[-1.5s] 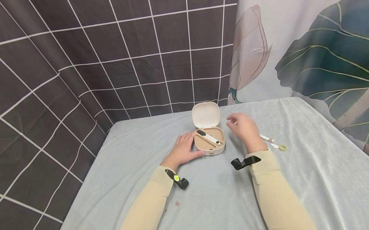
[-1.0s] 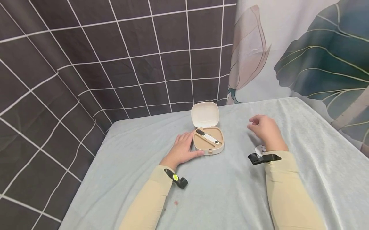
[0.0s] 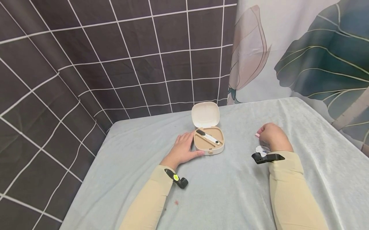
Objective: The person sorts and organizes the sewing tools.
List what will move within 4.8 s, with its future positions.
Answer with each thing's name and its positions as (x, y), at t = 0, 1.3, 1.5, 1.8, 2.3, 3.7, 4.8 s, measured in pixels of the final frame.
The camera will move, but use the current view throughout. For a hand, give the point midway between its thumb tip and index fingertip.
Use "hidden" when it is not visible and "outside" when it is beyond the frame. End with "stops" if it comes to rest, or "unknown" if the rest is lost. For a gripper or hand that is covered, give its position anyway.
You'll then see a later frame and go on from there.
slim white stick tool: (258, 135) (219, 127) (214, 130) (207, 133) (201, 138) (199, 136) (202, 139)
right hand: (262, 137) (222, 128) (217, 130) (210, 133) (205, 139) (201, 139) (268, 134)

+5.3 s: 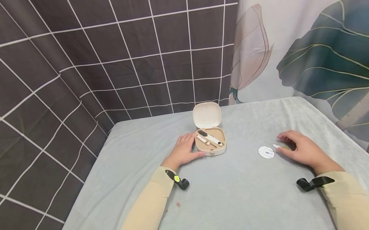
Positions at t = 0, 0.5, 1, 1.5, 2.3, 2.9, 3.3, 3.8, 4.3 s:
gold thimble ring: hidden (285, 148) (286, 145) (266, 136) (221, 136) (213, 143) (212, 144) stops
right hand: (281, 145) (287, 150) (288, 148) (268, 138) (223, 138) (215, 146) stops

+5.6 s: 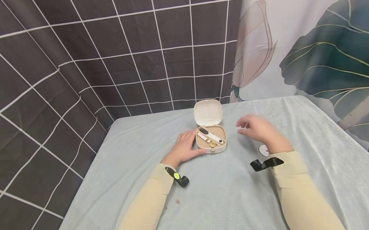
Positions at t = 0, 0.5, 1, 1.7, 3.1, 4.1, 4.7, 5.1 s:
small white needle threader: (278, 145) (278, 145) (276, 145) (272, 141) (226, 129) (206, 138) (205, 143) (205, 144)
right hand: (241, 130) (275, 136) (283, 145) (277, 142) (231, 130) (211, 138) (209, 142) (209, 143)

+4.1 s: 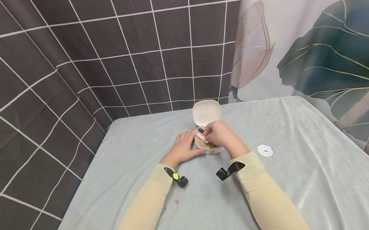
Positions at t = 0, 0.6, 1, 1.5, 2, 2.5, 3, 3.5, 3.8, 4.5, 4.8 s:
round white needle disc: (265, 151) (265, 151) (265, 151) (265, 151) (265, 151) (265, 151) (268, 154) (245, 135) (230, 129) (214, 131) (213, 133)
right hand: (209, 139) (207, 142) (208, 143) (207, 135) (241, 131) (260, 146) (266, 150) (249, 138) (233, 130) (217, 132) (216, 134)

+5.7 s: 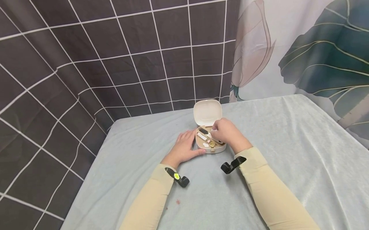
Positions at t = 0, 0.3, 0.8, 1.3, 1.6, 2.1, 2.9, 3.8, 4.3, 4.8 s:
right hand: (217, 132) (216, 131) (217, 125) (229, 107) (228, 103) (228, 102) (221, 109) (219, 118) (219, 122) (218, 127)

